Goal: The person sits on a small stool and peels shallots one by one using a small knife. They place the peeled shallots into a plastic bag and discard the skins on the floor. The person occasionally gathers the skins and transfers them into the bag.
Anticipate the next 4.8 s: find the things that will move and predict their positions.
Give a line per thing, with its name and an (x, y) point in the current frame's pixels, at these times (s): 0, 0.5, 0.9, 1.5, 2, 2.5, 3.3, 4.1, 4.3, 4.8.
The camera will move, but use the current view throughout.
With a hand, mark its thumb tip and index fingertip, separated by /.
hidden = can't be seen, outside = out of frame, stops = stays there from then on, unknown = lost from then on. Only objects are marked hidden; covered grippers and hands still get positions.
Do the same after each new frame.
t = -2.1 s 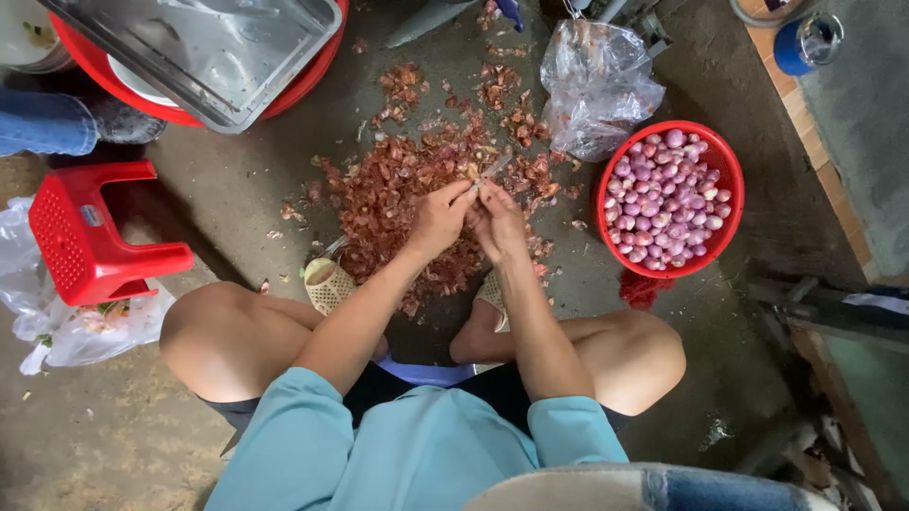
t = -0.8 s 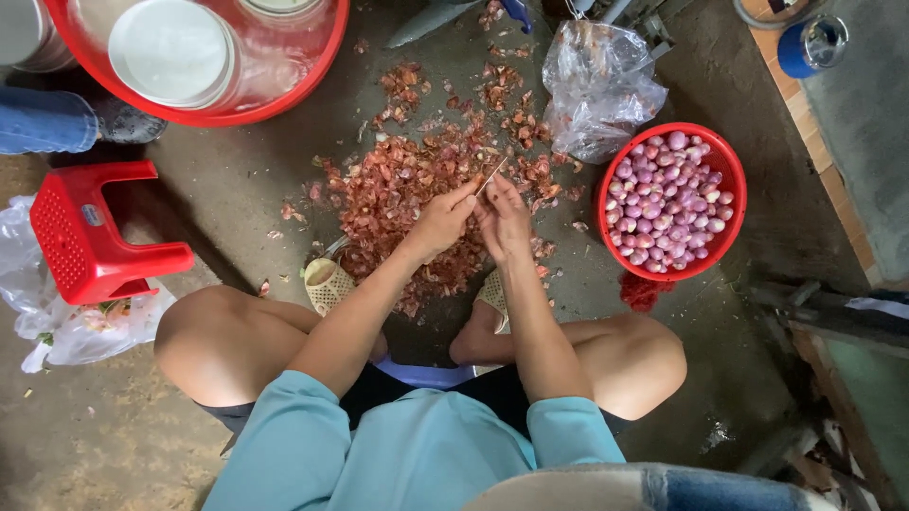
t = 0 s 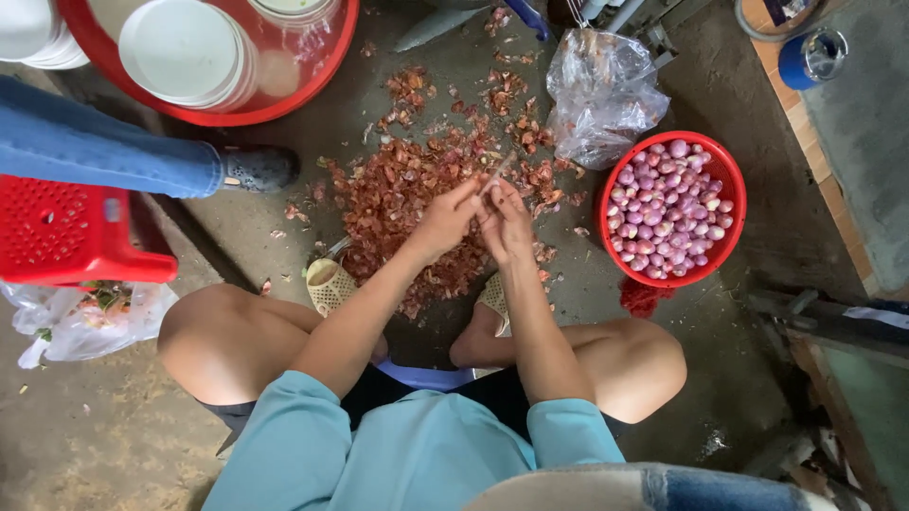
small knife with yellow handle: (480, 194) (467, 200) (454, 193) (463, 212) (463, 203) (448, 193) (422, 194) (438, 191) (453, 191) (453, 210)
small shallot: hidden hidden hidden hidden hidden hidden hidden (534, 162) (512, 173) (480, 203)
left hand: (483, 199)/(487, 176) (478, 195)/(483, 178) (455, 180)/(456, 168) (470, 195)/(474, 179) (466, 195)/(465, 179) (461, 201)/(456, 192) (430, 205)/(426, 208) (450, 200)/(445, 208) (470, 201)/(467, 188) (476, 215)/(477, 196)
right hand: (493, 186)/(494, 178) (492, 187)/(493, 182) (501, 188)/(492, 171) (498, 189)/(494, 173) (508, 192)/(505, 183) (496, 201)/(492, 200) (527, 146)/(535, 132) (553, 151)/(542, 159) (517, 164)/(518, 163) (500, 201)/(493, 201)

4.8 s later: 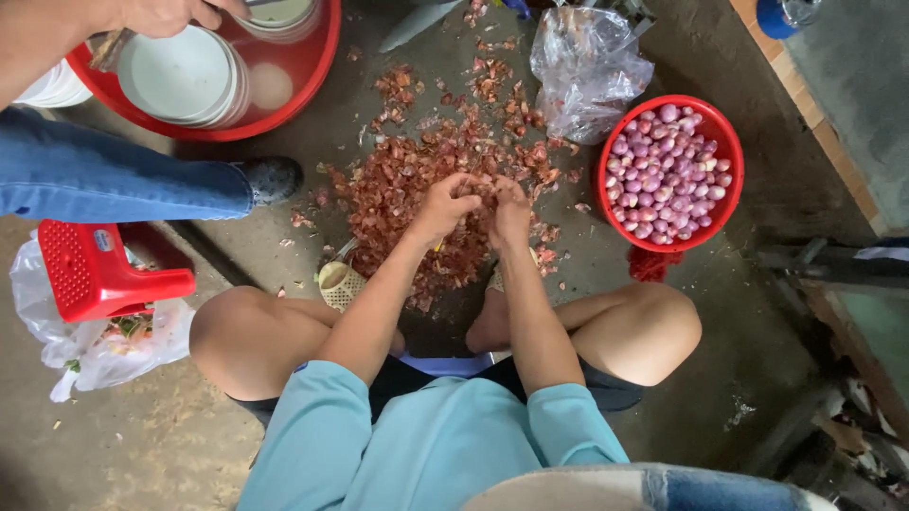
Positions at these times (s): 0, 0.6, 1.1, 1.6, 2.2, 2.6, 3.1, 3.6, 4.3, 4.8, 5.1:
small knife with yellow handle: (457, 196) (447, 175) (474, 189) (445, 191) (457, 194) (457, 195) (461, 194) (458, 200) (453, 197) (427, 243) (449, 191)
left hand: (480, 199)/(479, 181) (444, 176)/(447, 180) (476, 194)/(472, 171) (449, 176)/(444, 172) (468, 185)/(463, 167) (459, 181)/(461, 166) (466, 184)/(466, 170) (465, 185)/(465, 172) (455, 182)/(457, 170) (442, 199)/(448, 202) (450, 187)/(453, 174)
right hand: (502, 184)/(495, 184) (494, 181)/(491, 169) (487, 179)/(487, 172) (478, 179)/(481, 169) (482, 180)/(485, 169) (476, 180)/(479, 170) (481, 180)/(481, 167) (480, 180)/(479, 166) (497, 170)/(476, 174) (481, 184)/(479, 170) (486, 179)/(484, 164)

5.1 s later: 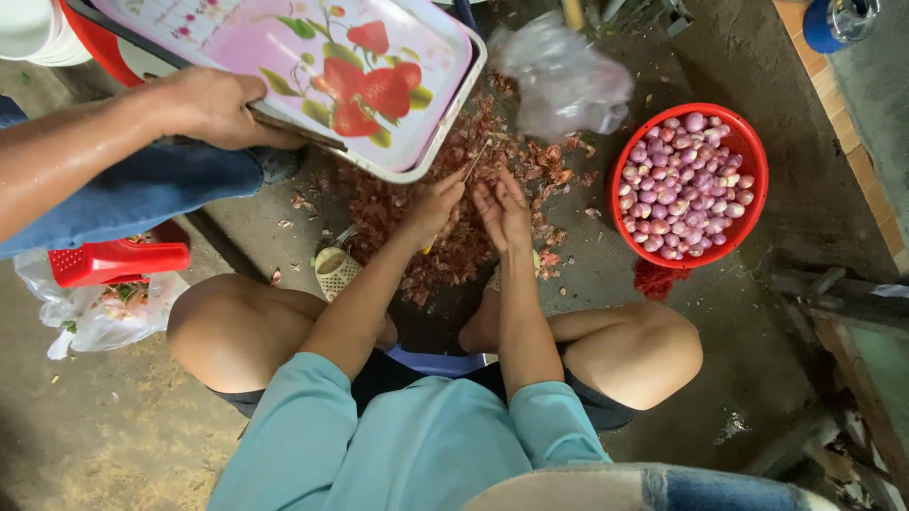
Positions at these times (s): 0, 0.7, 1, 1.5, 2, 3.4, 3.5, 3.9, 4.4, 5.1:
small knife with yellow handle: (459, 189) (446, 192) (459, 191) (468, 190) (441, 193) (479, 189) (480, 188) (453, 199) (472, 176) (404, 129)
clear plastic bag: (564, 80) (564, 80) (564, 80) (564, 80) (564, 80) (564, 80) (564, 80) (564, 80) (586, 112) (461, 62)
small shallot: (490, 179) (481, 182) (483, 175) (479, 186) (488, 179) (489, 183) (490, 182) (518, 179) hidden hidden
left hand: (460, 185)/(464, 171) (451, 174)/(452, 167) (458, 184)/(457, 154) (466, 188)/(471, 173) (448, 184)/(450, 171) (477, 190)/(479, 170) (482, 193)/(482, 173) (461, 190)/(454, 175) (503, 126)/(489, 144) (408, 70)/(406, 73)
right hand: (498, 178)/(497, 162) (487, 183)/(487, 175) (494, 178)/(489, 166) (485, 184)/(482, 181) (496, 184)/(491, 166) (490, 180)/(490, 168) (493, 179)/(493, 170) (508, 174)/(517, 165) (706, 165)/(712, 172) (681, 186)/(685, 181)

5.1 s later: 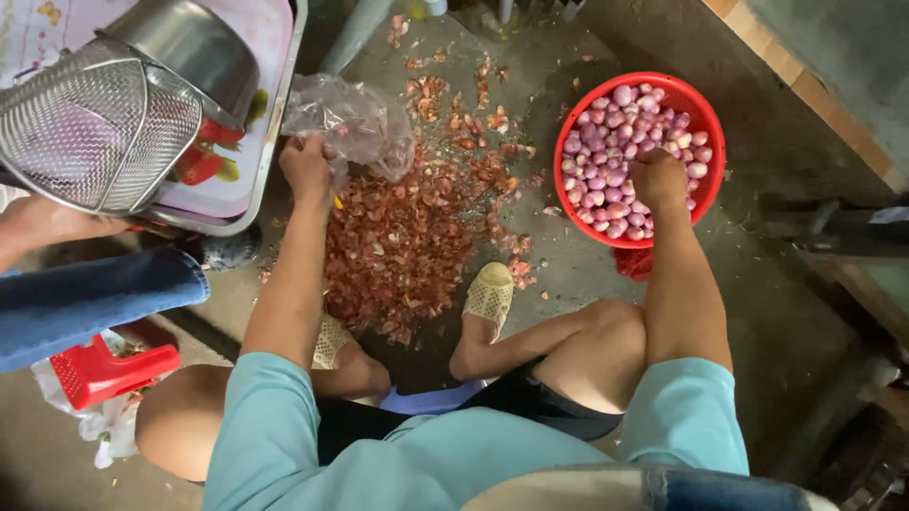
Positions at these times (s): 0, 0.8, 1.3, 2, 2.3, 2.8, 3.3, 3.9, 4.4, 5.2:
small knife with yellow handle: (332, 193) (349, 230) (361, 221) (416, 250) (410, 262) (410, 248) (420, 241) (422, 240) (420, 236) (429, 233)
left hand: (319, 139)/(318, 142) (350, 255)/(347, 254) (368, 222)/(364, 216) (415, 248)/(421, 227) (417, 247)/(420, 223) (409, 244)/(415, 223) (424, 243)/(420, 217) stops
right hand: (629, 167)/(634, 159) (520, 148)/(530, 145) (462, 164)/(458, 163) (433, 239)/(426, 222) (439, 226)/(430, 221) (438, 228)/(434, 207) (444, 218)/(433, 217) (438, 223)/(435, 215) (436, 226)/(432, 221) (444, 220)/(436, 228)

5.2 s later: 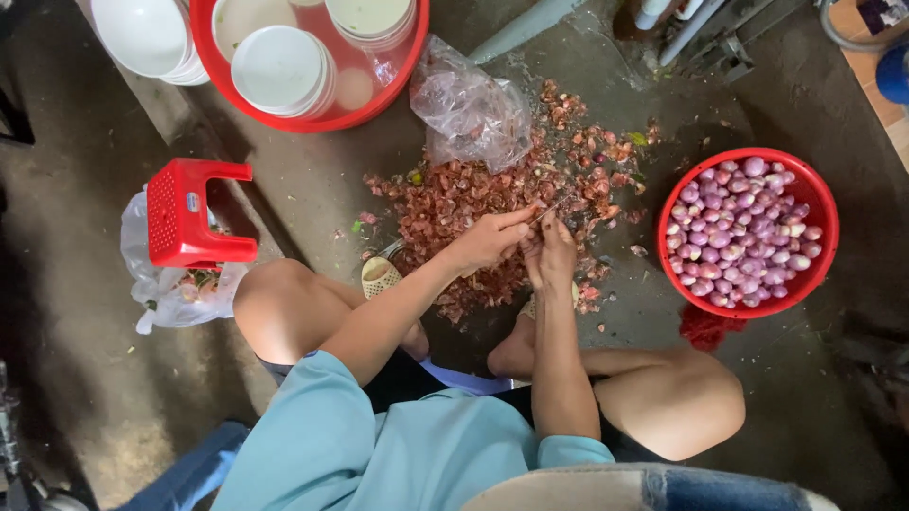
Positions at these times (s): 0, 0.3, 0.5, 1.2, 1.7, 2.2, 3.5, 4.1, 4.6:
small knife with yellow handle: (533, 223) (529, 226) (524, 223) (522, 223) (476, 216) (501, 232) (510, 215) (518, 224) (490, 220)
left hand: (523, 226)/(529, 207) (528, 232)/(532, 213) (525, 224)/(530, 209) (527, 225)/(534, 201) (484, 204)/(488, 186) (519, 228)/(530, 205) (508, 219)/(517, 202) (521, 228)/(526, 211) (496, 209)/(500, 198)
right hand: (553, 215)/(542, 220) (545, 221)/(538, 220) (544, 217)/(534, 212) (541, 219)/(535, 212) (531, 223)/(535, 208) (534, 223)/(538, 204) (534, 222)/(534, 207) (534, 223)/(532, 220) (538, 219)/(537, 201)

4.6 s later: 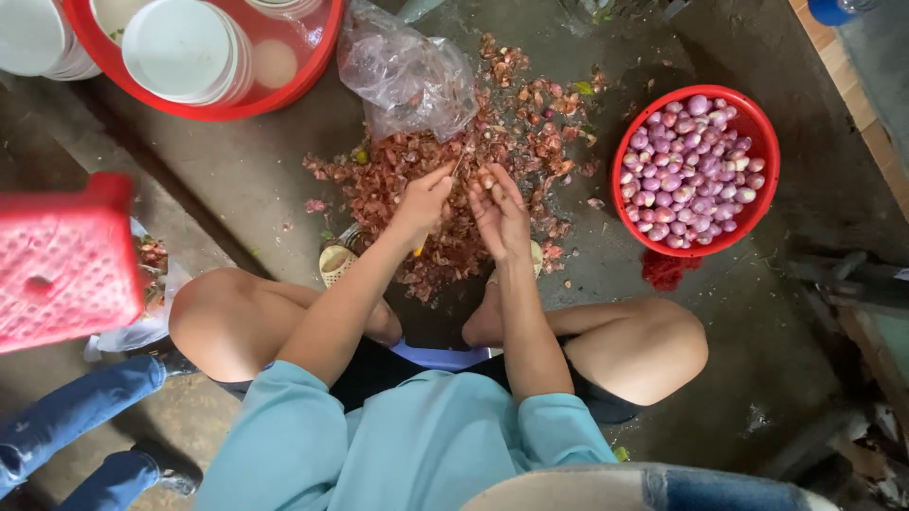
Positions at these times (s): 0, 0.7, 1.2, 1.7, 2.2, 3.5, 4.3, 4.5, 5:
small knife with yellow handle: (446, 192) (462, 208) (461, 209) (464, 205) (465, 205) (461, 199) (315, 158) (356, 162) (354, 159)
left hand: (449, 179)/(453, 167) (470, 191)/(478, 172) (468, 188)/(474, 170) (470, 193)/(479, 173) (471, 194)/(480, 176) (465, 190)/(472, 171) (332, 175)/(318, 165) (360, 171)/(358, 159) (366, 172)/(361, 163)
right hand: (495, 184)/(491, 165) (494, 184)/(494, 173) (491, 185)/(493, 167) (494, 186)/(495, 169) (497, 183)/(493, 169) (483, 186)/(484, 169) (477, 186)/(474, 203) (474, 198)/(483, 185) (466, 192)/(465, 187)

